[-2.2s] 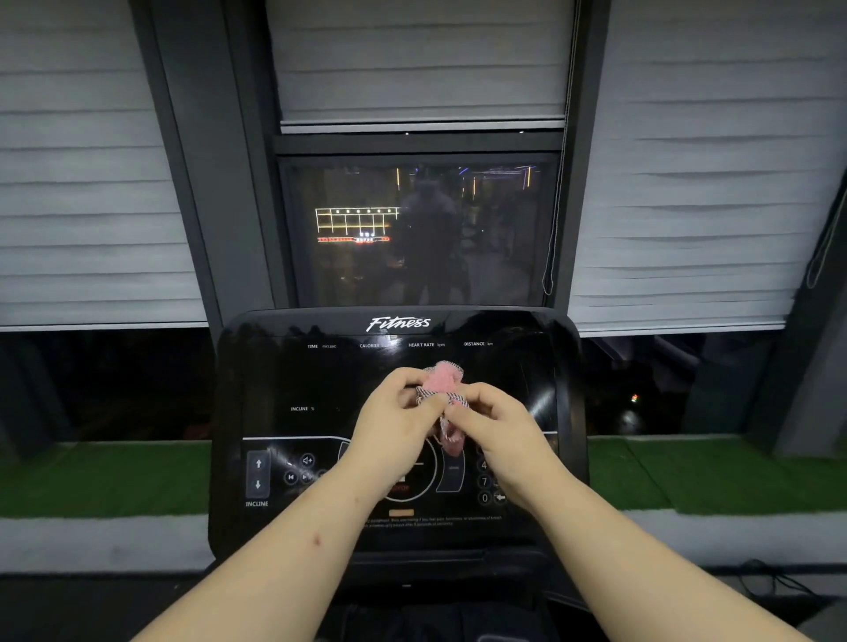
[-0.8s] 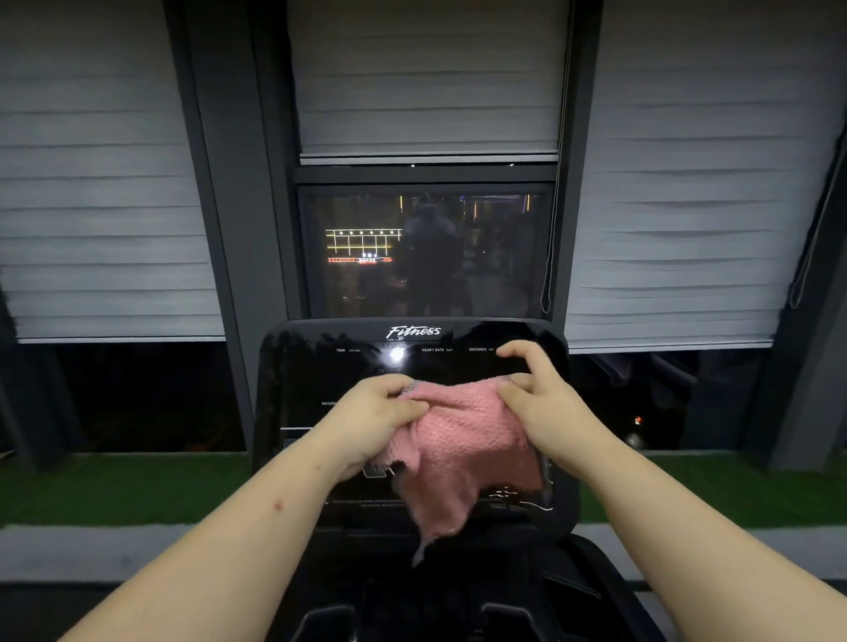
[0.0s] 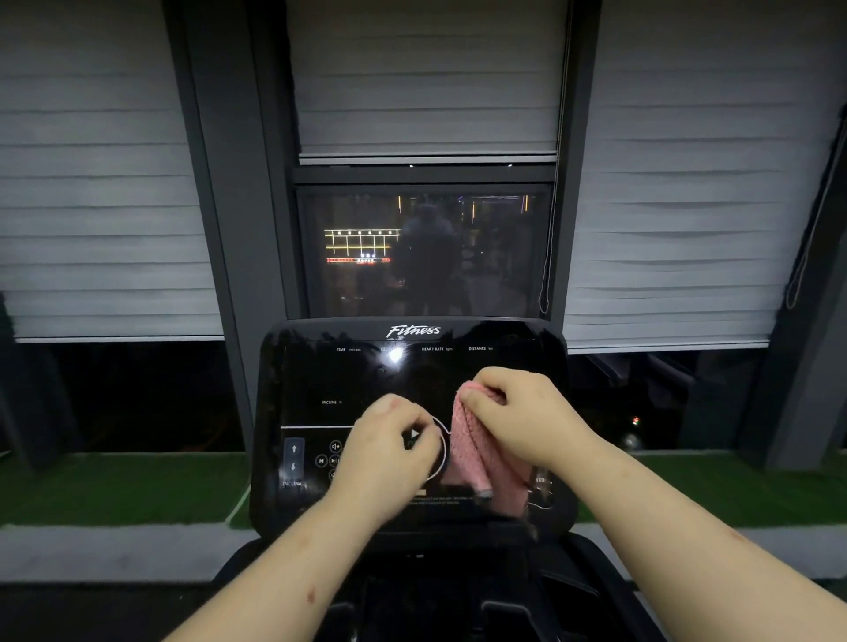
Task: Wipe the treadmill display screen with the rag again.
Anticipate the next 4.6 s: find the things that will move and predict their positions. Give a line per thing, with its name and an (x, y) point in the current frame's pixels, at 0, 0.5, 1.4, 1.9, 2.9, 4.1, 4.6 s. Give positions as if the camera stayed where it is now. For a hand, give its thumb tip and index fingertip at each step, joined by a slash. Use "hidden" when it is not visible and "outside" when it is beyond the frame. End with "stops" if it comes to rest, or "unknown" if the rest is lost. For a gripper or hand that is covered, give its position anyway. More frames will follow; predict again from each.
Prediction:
pink rag with striped trim: (486, 450) (488, 420) (487, 428) (482, 393) (459, 398) (468, 356) (525, 394)
left hand: (435, 431)/(438, 434) (443, 409)/(451, 409) (428, 380)/(434, 381) (405, 378)/(399, 348) (387, 402)/(368, 340) stops
right hand: (466, 387)/(479, 410) (482, 367)/(478, 375) (507, 395)/(494, 401) (486, 375)/(473, 360) (427, 444)/(429, 402) (449, 367)/(449, 329) (501, 412)/(502, 387)

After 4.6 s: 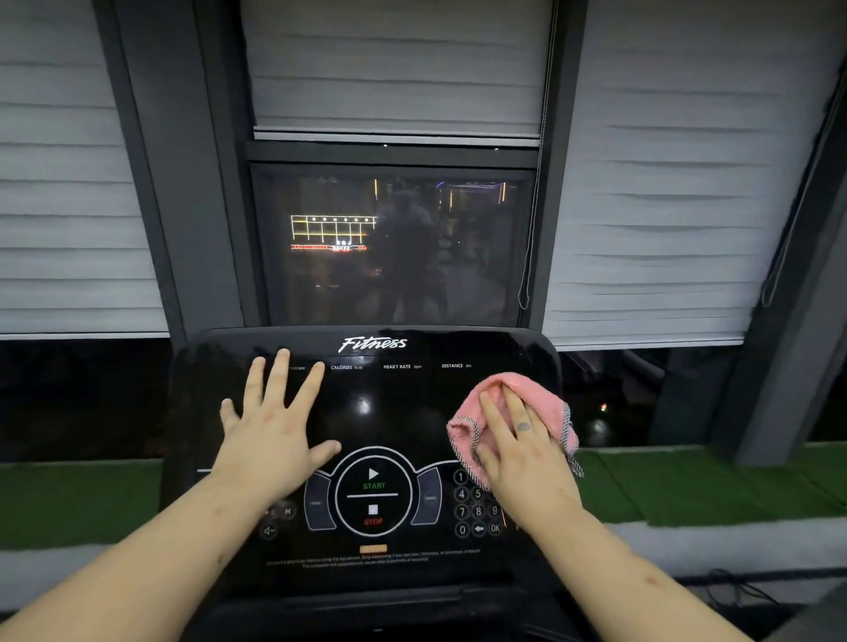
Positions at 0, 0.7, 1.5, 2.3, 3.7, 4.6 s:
pink rag with striped trim: (510, 421) (518, 448) (536, 519) (529, 458) (405, 351) (317, 400)
left hand: (343, 436)/(315, 356) (397, 437)/(374, 352) (411, 505)/(389, 416) (402, 525)/(381, 431) (290, 481)/(267, 393) (266, 495)/(244, 410)
right hand: (481, 445)/(482, 410) (491, 478)/(493, 429) (517, 572)/(509, 504) (501, 498)/(502, 439) (377, 371)/(385, 314) (278, 430)/(295, 375)

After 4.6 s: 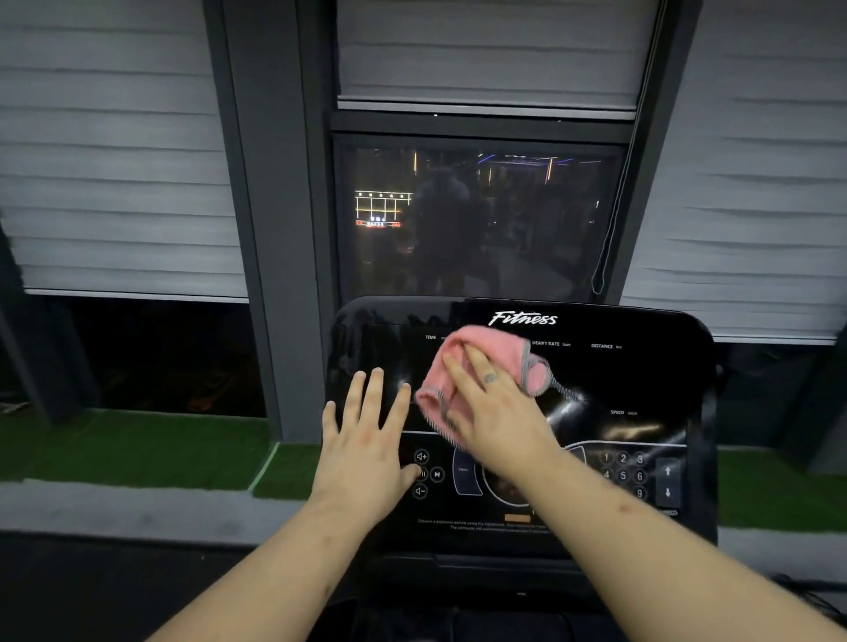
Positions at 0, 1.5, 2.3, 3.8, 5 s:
pink rag with striped trim: (476, 371) (537, 468) (501, 485) (428, 493) (554, 557)
left hand: (422, 458)/(403, 376) (449, 502)/(438, 418) (399, 530)/(381, 454) (360, 540)/(370, 462) (444, 600)/(452, 536)
right hand: (442, 397)/(450, 345) (521, 501)/(505, 477) (494, 535)/(460, 489) (423, 556)/(409, 521) (546, 605)/(542, 584)

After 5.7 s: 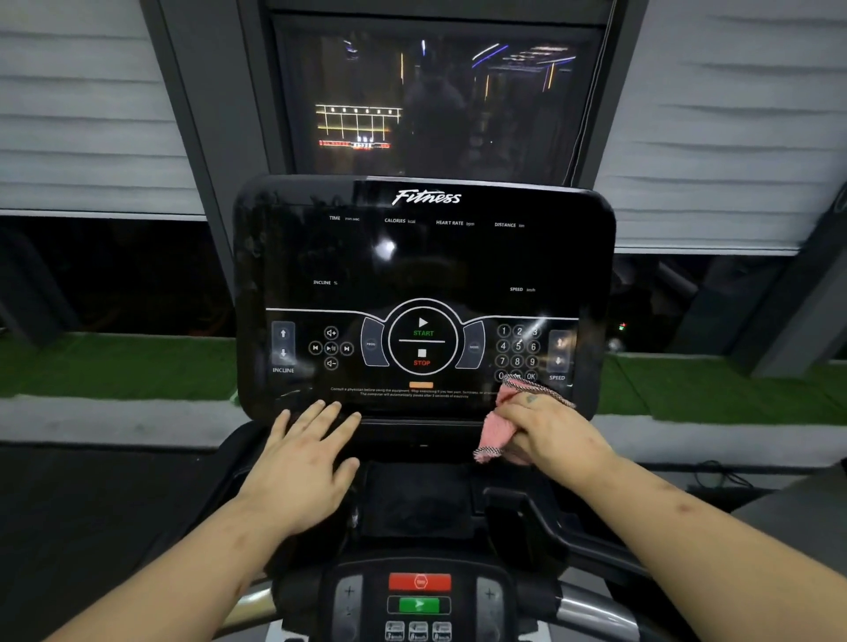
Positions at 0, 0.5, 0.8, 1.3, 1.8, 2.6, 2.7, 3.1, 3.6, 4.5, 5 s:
pink rag with striped trim: (513, 417) (481, 416) (523, 417) (471, 419) (448, 417) (393, 413) (415, 415) (434, 418) (345, 402) (359, 408) (374, 411)
left hand: (352, 453)/(354, 404) (360, 449)/(357, 400) (363, 450)/(357, 401) (361, 455)/(357, 405) (360, 452)/(354, 403) (323, 447)/(333, 399) (323, 445)/(333, 399) (325, 445)/(332, 400) (294, 441)/(305, 404) (307, 447)/(315, 405) (324, 450)/(326, 408)
right hand: (515, 432)/(500, 420) (480, 431)/(477, 425) (521, 429)/(519, 420) (463, 435)/(464, 422) (433, 429)/(443, 425) (383, 429)/(380, 409) (410, 434)/(405, 407) (436, 430)/(432, 428) (327, 436)/(329, 423) (335, 432)/(343, 405) (358, 435)/(357, 413)

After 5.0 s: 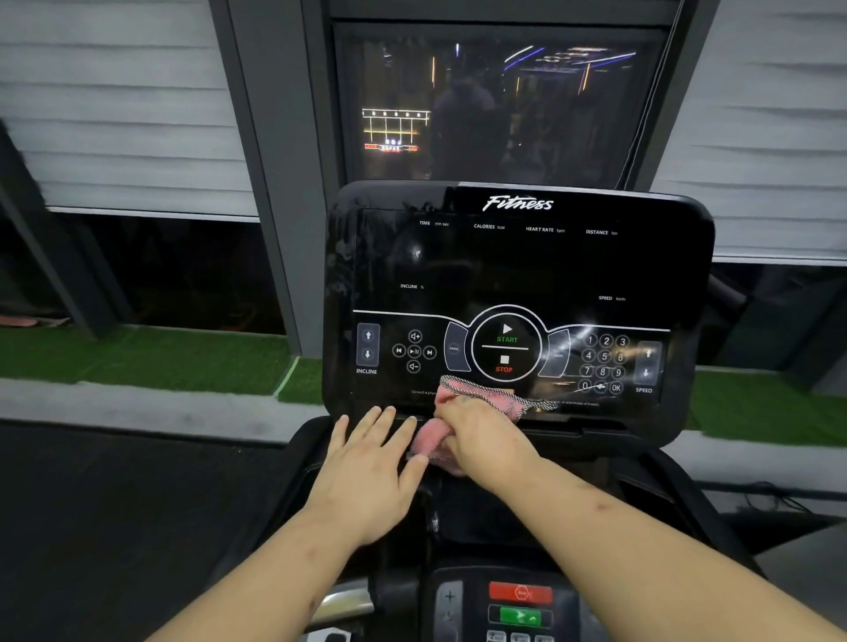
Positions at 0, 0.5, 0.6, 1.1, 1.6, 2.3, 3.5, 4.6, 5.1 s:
pink rag with striped trim: (458, 416) (561, 433) (573, 437) (587, 439) (609, 439) (471, 468) (423, 531) (421, 513) (421, 538)
left hand: (421, 454)/(411, 410) (426, 446)/(411, 409) (427, 444)/(411, 410) (460, 492)/(443, 449) (425, 522)/(411, 478) (387, 515)/(386, 482) (400, 567)/(383, 518) (375, 575)/(363, 530) (399, 571)/(385, 524)
right hand: (444, 439)/(439, 417) (565, 445)/(543, 415) (582, 447)/(559, 419) (599, 451)/(578, 435) (623, 449)/(602, 426) (491, 472)/(461, 472) (454, 528)/(414, 551) (443, 528)/(409, 535) (449, 539)/(414, 555)

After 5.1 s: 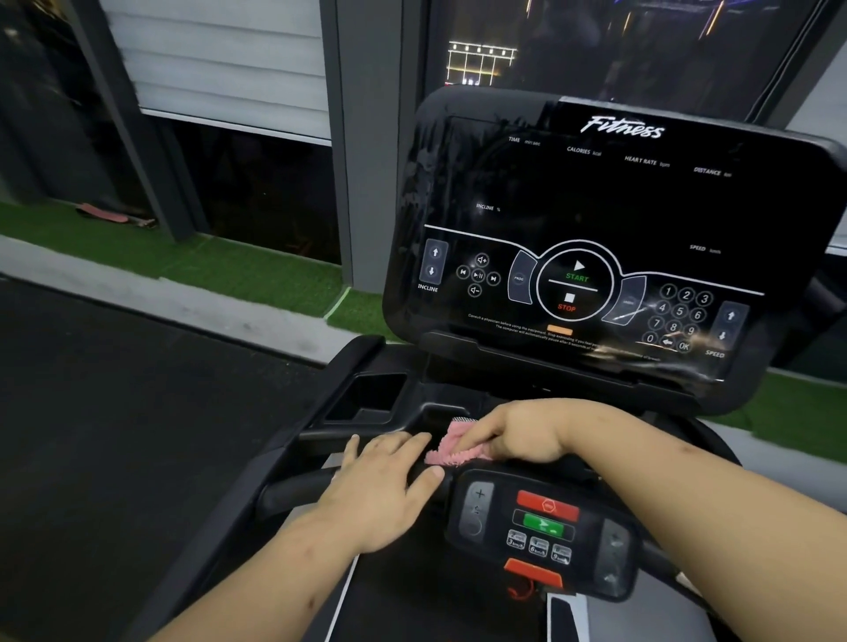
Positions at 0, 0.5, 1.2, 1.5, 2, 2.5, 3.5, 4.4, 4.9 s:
pink rag with striped trim: (459, 443) (509, 438) (498, 419) (443, 447) (407, 468) (427, 458) (625, 488) (762, 488) (795, 478)
left hand: (436, 464)/(427, 426) (426, 453)/(424, 420) (414, 440)/(413, 411) (353, 426)/(358, 401) (335, 458)/(349, 425) (368, 455)/(387, 418) (552, 496)/(569, 435) (743, 384)/(768, 415) (761, 351)/(775, 365)
right hand: (486, 450)/(450, 456) (507, 421)/(510, 451) (515, 409)/(497, 405) (468, 448)/(456, 454) (403, 504)/(400, 442) (458, 449)/(436, 443) (652, 484)/(632, 472) (807, 419)/(778, 436) outside

